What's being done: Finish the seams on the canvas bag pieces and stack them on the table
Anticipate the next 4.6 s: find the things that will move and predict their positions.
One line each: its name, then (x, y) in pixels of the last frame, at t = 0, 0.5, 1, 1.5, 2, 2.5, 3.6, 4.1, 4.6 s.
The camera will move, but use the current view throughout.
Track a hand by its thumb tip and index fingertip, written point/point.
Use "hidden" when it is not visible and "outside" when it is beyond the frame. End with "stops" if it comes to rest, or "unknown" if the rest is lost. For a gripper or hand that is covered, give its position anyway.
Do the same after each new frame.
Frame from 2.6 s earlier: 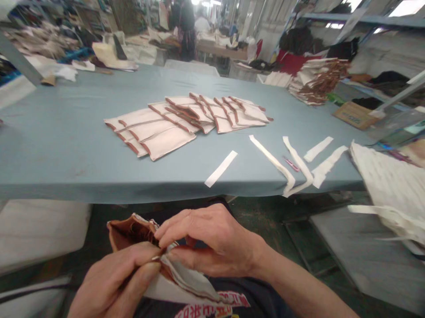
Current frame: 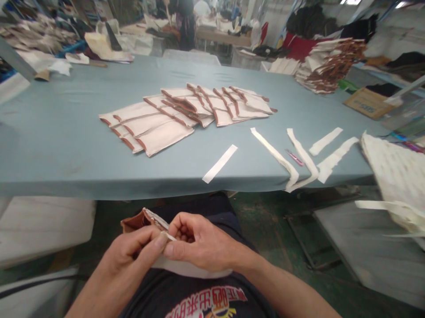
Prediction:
cream canvas bag piece with brown lining: (169, 261) (174, 259) (165, 258) (162, 255) (180, 239) (191, 220) (187, 222) (203, 232) hidden
white fabric strip: (220, 163) (220, 163) (220, 163) (220, 163) (220, 163) (220, 163) (205, 169) (198, 203) (209, 197)
left hand: (169, 235)/(159, 264) (169, 246)/(158, 276) (159, 235)/(161, 261) (170, 232)/(175, 248) (177, 212)/(180, 225) unknown
right hand: (144, 268)/(172, 243) (157, 270)/(179, 246) (153, 267)/(173, 244) (156, 247)/(168, 236) (184, 226)/(179, 224) (197, 211)/(203, 209) (205, 162)/(208, 174) (197, 188)/(202, 196) (207, 163)/(216, 185)

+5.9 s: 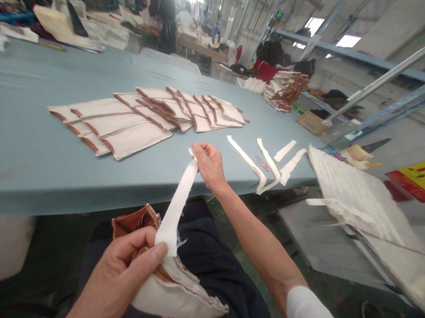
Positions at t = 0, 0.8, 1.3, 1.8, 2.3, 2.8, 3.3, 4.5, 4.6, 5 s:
cream canvas bag piece with brown lining: (166, 276) (162, 267) (158, 273) (143, 283) (131, 282) (127, 273) (129, 249) (125, 245) (126, 245) (126, 248)
white fabric strip: (179, 201) (190, 231) (167, 235) (150, 246) (146, 241) (152, 246) (137, 234) (143, 223) (143, 223) (143, 231)
left hand: (178, 245)/(157, 267) (168, 232)/(159, 252) (167, 237)/(151, 262) (140, 246)/(137, 256) (126, 252)/(111, 245) (126, 257)/(130, 270) (129, 229)/(141, 228) (129, 230)/(138, 228) (129, 230)/(138, 228) (119, 238)/(136, 236)
right hand: (190, 136)/(195, 151) (224, 218)/(225, 221) (147, 249)/(163, 243) (131, 257)/(152, 252) (146, 234)/(151, 249) (140, 250)/(155, 261) (137, 231)/(147, 245) (137, 218)/(141, 230) (137, 218)/(141, 231) (132, 231)/(146, 244)

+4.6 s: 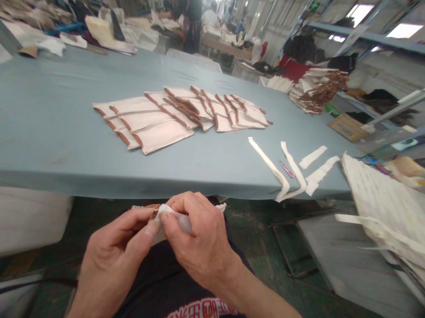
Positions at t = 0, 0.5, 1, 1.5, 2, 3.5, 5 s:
cream canvas bag piece with brown lining: (157, 233) (158, 237) (160, 247) (160, 262) (192, 292) (181, 286) (198, 287)
white fabric strip: (173, 216) (175, 223) (172, 240) (170, 260) (177, 291) (166, 297) (181, 280)
left hand: (160, 220)/(166, 219) (152, 226)/(166, 226) (149, 233)/(162, 225) (152, 233)/(162, 241) (161, 241)/(167, 250) (141, 252)/(153, 250) (190, 231)/(173, 261)
right hand: (167, 210)/(170, 222) (164, 221)/(176, 236) (154, 226)/(172, 233) (157, 229)/(167, 236) (157, 254)/(156, 229) (170, 262)/(170, 257) (184, 245)/(195, 242)

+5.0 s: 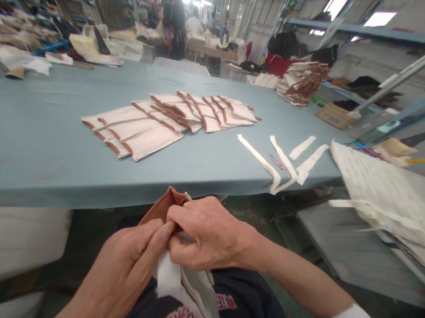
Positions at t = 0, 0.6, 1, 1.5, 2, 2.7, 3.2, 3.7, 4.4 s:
cream canvas bag piece with brown lining: (185, 278) (183, 273) (184, 275) (184, 279) (183, 279) (187, 284) (183, 290) (180, 293) (177, 293)
white fabric strip: (168, 274) (162, 284) (163, 283) (165, 281) (167, 278) (167, 288) (162, 291) (159, 296) (153, 300)
left hand: (175, 227)/(162, 258) (161, 232)/(157, 262) (177, 245)/(162, 267) (172, 244)/(159, 267) (167, 241)/(164, 261) (164, 249)/(153, 275) unknown
right hand: (172, 242)/(181, 237) (184, 243)/(184, 242) (177, 238)/(175, 240) (175, 231)/(181, 245) (175, 230)/(176, 239) (171, 258)/(176, 249) (171, 262)/(178, 255) (167, 260)/(173, 257) (141, 264)/(158, 265)

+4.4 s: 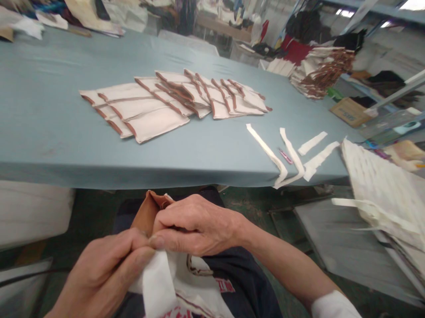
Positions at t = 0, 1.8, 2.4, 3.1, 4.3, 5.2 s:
cream canvas bag piece with brown lining: (183, 278) (190, 246) (198, 245) (176, 249) (171, 254) (174, 252)
right hand: (145, 249)/(164, 251) (192, 230)/(200, 217) (190, 216)/(194, 210) (187, 223)/(191, 221) (178, 222)/(177, 223) (176, 224)/(178, 230)

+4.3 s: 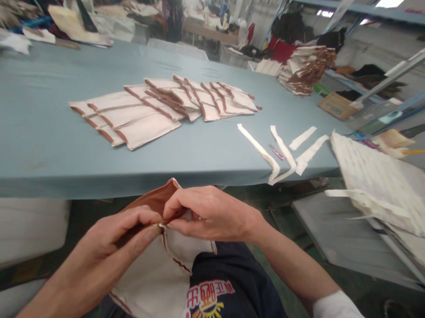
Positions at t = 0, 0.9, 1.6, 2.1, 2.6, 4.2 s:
cream canvas bag piece with brown lining: (163, 256) (167, 254) (154, 263) (152, 264) (160, 263) (154, 254)
left hand: (164, 226)/(161, 237) (164, 231)/(161, 242) (153, 233)/(145, 254) (150, 231)/(141, 254) (156, 226)/(156, 237) (137, 226)/(139, 231)
right hand: (169, 225)/(169, 225) (166, 226)/(171, 232) (161, 212)/(168, 223) (162, 222)/(171, 226) (170, 217)/(174, 222) (162, 216)/(167, 225)

